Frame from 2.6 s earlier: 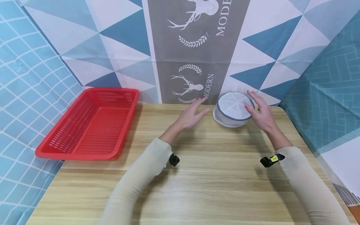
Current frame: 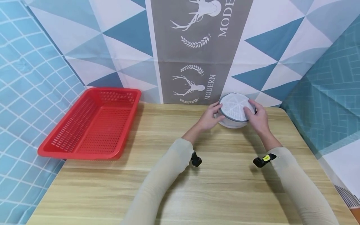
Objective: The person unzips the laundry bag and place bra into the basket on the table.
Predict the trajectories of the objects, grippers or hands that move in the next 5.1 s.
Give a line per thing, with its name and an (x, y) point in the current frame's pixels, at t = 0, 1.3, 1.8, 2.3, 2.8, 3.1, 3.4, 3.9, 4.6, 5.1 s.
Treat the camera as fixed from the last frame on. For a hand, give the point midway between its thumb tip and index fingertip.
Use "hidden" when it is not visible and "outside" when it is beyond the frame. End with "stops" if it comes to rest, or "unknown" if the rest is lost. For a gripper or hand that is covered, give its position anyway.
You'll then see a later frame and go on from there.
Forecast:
white mesh laundry bag: (235, 111) (233, 111) (232, 113) (229, 115) (225, 117) (223, 118) (221, 119) (216, 121) (209, 123) (204, 125)
left hand: (221, 110) (220, 111) (218, 112) (216, 114) (213, 117) (210, 118) (207, 120) (202, 122) (195, 125) (190, 128)
right hand: (246, 103) (244, 103) (242, 104) (239, 107) (235, 109) (233, 110) (230, 111) (224, 113) (217, 116) (213, 118)

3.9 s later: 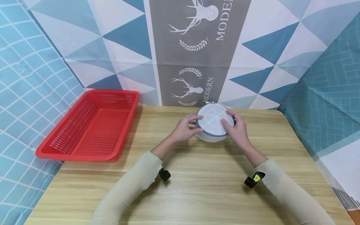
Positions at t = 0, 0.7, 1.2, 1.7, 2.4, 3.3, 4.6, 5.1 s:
white mesh laundry bag: (214, 122) (207, 125) (202, 127) (200, 131) (198, 132) (197, 132) stops
left hand: (200, 124) (193, 127) (189, 129) (185, 134) (181, 129) (184, 118) (177, 122) (183, 119)
right hand: (222, 115) (215, 118) (211, 120) (208, 124) (207, 125) (195, 141) (199, 142) (193, 145)

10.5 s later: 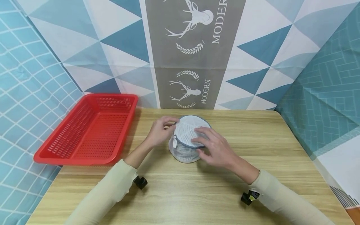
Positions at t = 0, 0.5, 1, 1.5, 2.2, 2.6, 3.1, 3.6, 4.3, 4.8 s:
left hand: (174, 124) (176, 125) (174, 129) (175, 127) (174, 132) (171, 129) (174, 133) (173, 137) (174, 138) (174, 143)

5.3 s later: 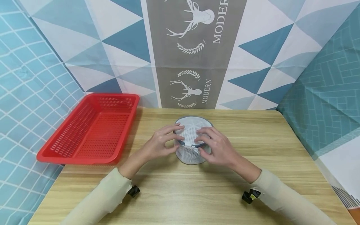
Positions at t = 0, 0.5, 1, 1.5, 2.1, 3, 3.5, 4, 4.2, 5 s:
left hand: (178, 144) (178, 144) (180, 147) (183, 147) (183, 147) (183, 147) (185, 146) (184, 145) (183, 145) (180, 145)

